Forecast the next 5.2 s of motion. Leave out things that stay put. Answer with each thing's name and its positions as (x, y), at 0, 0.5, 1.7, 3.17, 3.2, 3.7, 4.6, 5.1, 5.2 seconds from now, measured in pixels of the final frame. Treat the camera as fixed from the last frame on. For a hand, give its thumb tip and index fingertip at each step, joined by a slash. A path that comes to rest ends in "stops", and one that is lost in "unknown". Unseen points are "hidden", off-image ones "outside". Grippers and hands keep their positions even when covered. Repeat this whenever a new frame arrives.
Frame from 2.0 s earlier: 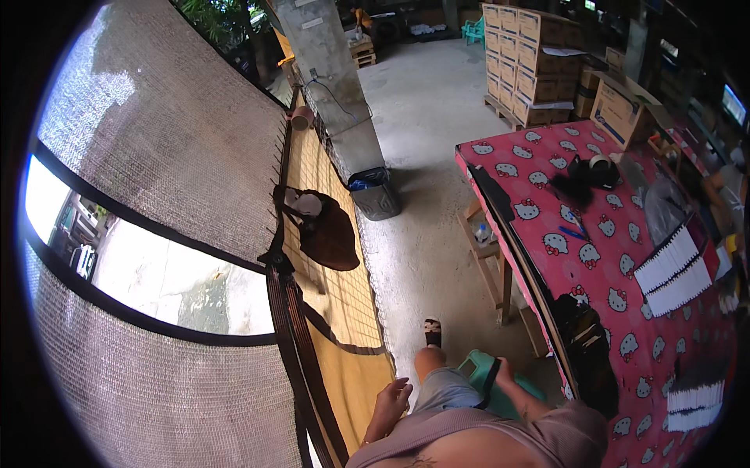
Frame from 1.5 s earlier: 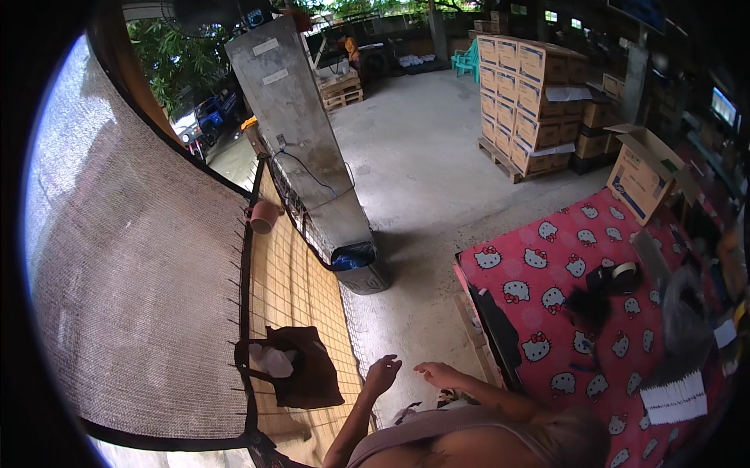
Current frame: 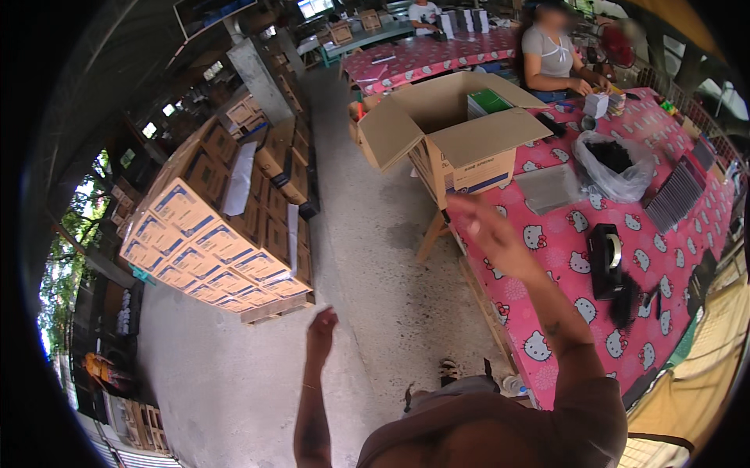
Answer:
open cardboard box: (457, 138) (457, 138) (456, 128) (469, 127) stops
tall stack of green notebooks: (489, 104) (489, 104) (485, 109) (481, 108) (482, 107) (475, 104) (522, 31) (660, 162) (652, 181)
left hand: (333, 318)/(332, 311) (393, 68)/(418, 89) (479, 119)/(481, 138) (477, 119)/(486, 137) (477, 118)/(485, 136) (473, 116)/(481, 134) (485, 38)/(505, 48) (632, 162)/(643, 172) (625, 181)/(634, 191)
right hand: (467, 227)/(454, 201) (458, 139)/(459, 111) (495, 111)/(511, 99) (492, 111)/(502, 103) (491, 110)/(501, 102) (485, 106)/(496, 99) (536, 5)/(533, 2) (679, 151)/(673, 140) (669, 172)/(663, 162)

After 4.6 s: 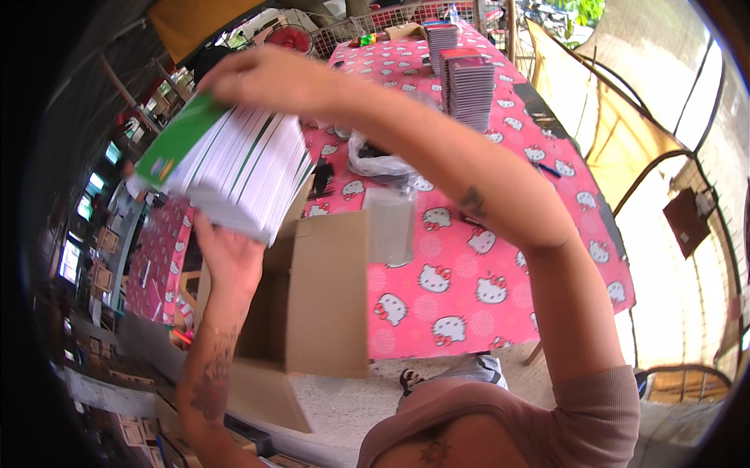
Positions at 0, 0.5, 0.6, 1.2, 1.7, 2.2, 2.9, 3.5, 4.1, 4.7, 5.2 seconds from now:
open cardboard box: (287, 298) (287, 298) (287, 298) (287, 298) (287, 298) (274, 301) (272, 292) (269, 296) (268, 294) (261, 299) (263, 301)
tall stack of green notebooks: (229, 158) (460, 104) (460, 124) (463, 154) stops
left hand: (199, 207)/(225, 187) (427, 131)/(441, 124) (432, 149)/(444, 144) (438, 164)/(439, 171) (320, 14)/(320, 35) (291, 261)/(291, 278) (313, 289)/(321, 268) (300, 287)/(315, 296) (314, 294)/(324, 286) (300, 286)/(316, 293) (308, 288)/(321, 293)
right hand: (215, 96)/(206, 95) (464, 72)/(447, 69) (464, 96)/(447, 95) (471, 130)/(456, 127) (456, 104)/(446, 95) (349, 355)/(314, 344) (349, 359)/(314, 351) stops

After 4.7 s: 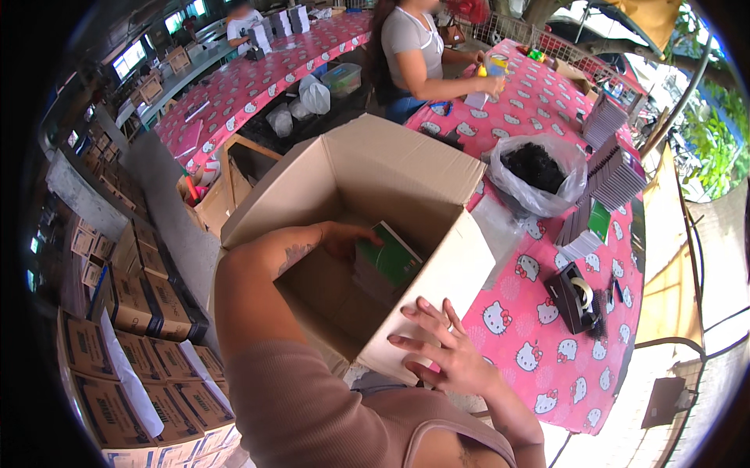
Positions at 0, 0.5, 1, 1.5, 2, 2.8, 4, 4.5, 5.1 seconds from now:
open cardboard box: (357, 246) (359, 250) (360, 249) (361, 249) (362, 249) (364, 245) (363, 272) stops
smaller stack of green notebooks: (387, 257) (391, 266) (387, 272) (387, 274) (387, 275) (386, 271) (553, 387) (581, 454) (593, 442)
left hand: (381, 244)/(387, 258) (388, 252)/(391, 260) (382, 260)/(381, 276) (382, 262)/(383, 273) (378, 264)/(383, 269) (366, 286)/(387, 268) (537, 448)/(478, 387) (595, 458)/(600, 415) (607, 438)/(609, 421)

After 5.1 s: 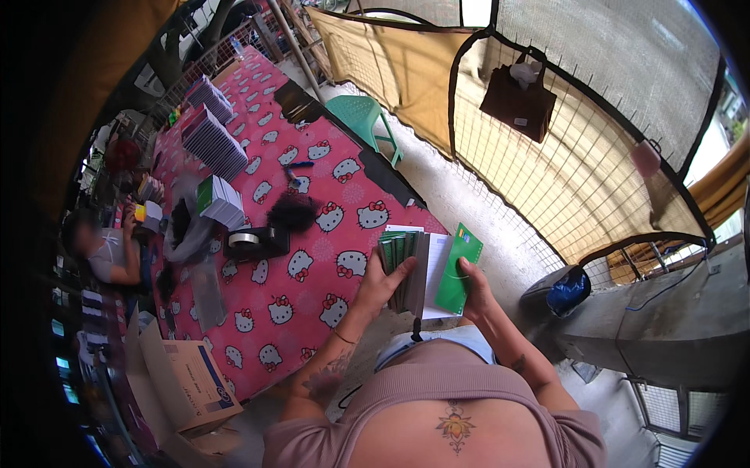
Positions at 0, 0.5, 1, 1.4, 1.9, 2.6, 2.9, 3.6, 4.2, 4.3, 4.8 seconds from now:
smaller stack of green notebooks: (428, 271) (480, 189) (416, 158) (315, 146) (271, 162) (266, 150) (265, 154) (275, 150) (276, 156) (275, 154) (273, 149)
blue-handled pliers: (295, 171) (295, 171) (295, 171) (295, 171) (295, 171) (295, 171) (295, 171) (295, 171) (307, 158) (316, 162) (341, 241)
left hand: (414, 261)/(400, 244) (465, 187)/(447, 180) (403, 151)/(394, 157) (305, 151)/(304, 158) (264, 168)/(269, 170) (279, 148)/(268, 151) (273, 152)/(265, 159) (265, 169)/(265, 176) (321, 167)/(307, 174) (329, 171)/(316, 178) (358, 252)/(365, 270)
right hand: (461, 260)/(437, 258) (506, 169)/(483, 180) (470, 114)/(451, 126) (396, 80)/(386, 90) (326, 82)/(321, 93) (293, 107)/(291, 121) (301, 100)/(299, 113) (263, 129)/(262, 139) (263, 145)/(267, 155) (262, 144)/(266, 156) (262, 140)/(267, 146)

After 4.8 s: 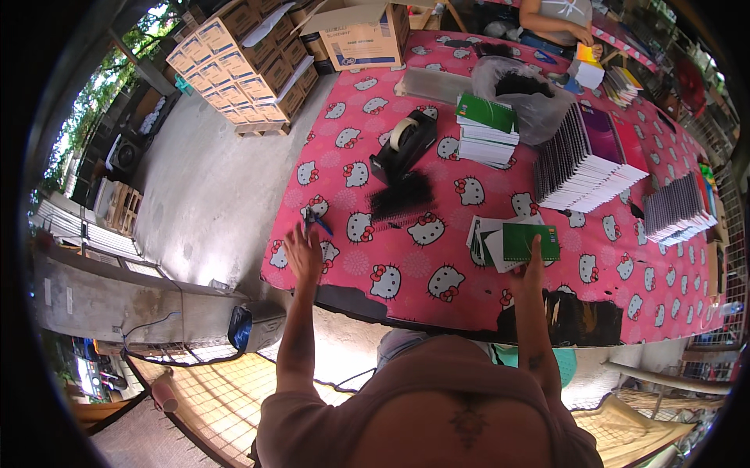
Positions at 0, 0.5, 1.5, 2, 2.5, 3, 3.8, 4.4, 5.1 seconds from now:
smaller stack of green notebooks: (513, 242) (505, 239) (492, 223) (489, 224) (491, 225) (500, 228) (489, 227) stops
black spiral binding coil: hidden hidden hidden hidden hidden hidden hidden (400, 213) (439, 201)
left hand: (314, 231)/(299, 223) (394, 263)/(373, 235) (483, 245)/(487, 225) (482, 236)/(483, 223) (484, 219)/(480, 215) (490, 224)/(490, 215) (466, 223)/(477, 203) (412, 214)/(412, 205) (446, 206)/(444, 206)
right hand: (538, 236)/(528, 238) (533, 238)/(525, 236) (529, 217)/(520, 210) (507, 249)/(515, 232) (500, 250)/(515, 233) (513, 227)/(519, 217) (494, 222)/(504, 205) (493, 230)/(490, 215) (497, 230)/(493, 216)

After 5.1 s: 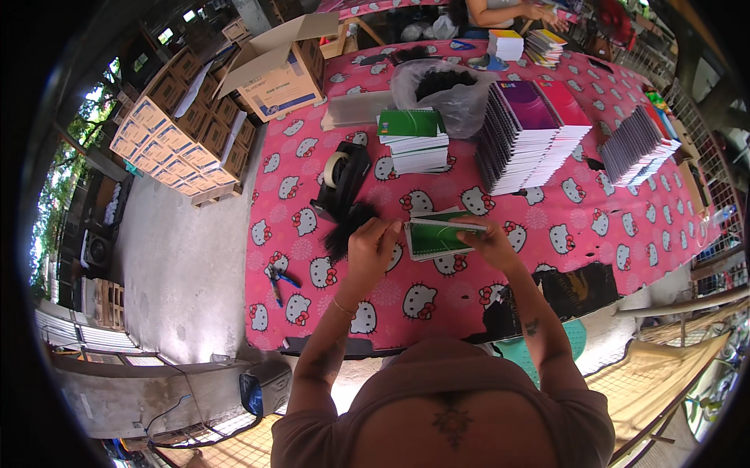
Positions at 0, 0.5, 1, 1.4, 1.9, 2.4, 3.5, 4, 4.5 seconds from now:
black spiral binding coil: (391, 225) (394, 224) (397, 225) (399, 228) (405, 227) (413, 224) (446, 225) (459, 226) (464, 226)
left hand: (399, 227)/(397, 228) (400, 225)/(400, 215) (409, 231)/(413, 215) (406, 225)/(413, 228) (408, 229)/(407, 223) (417, 233)/(413, 207) (462, 254)/(437, 213) (471, 257)/(454, 213) (466, 230)/(469, 216)

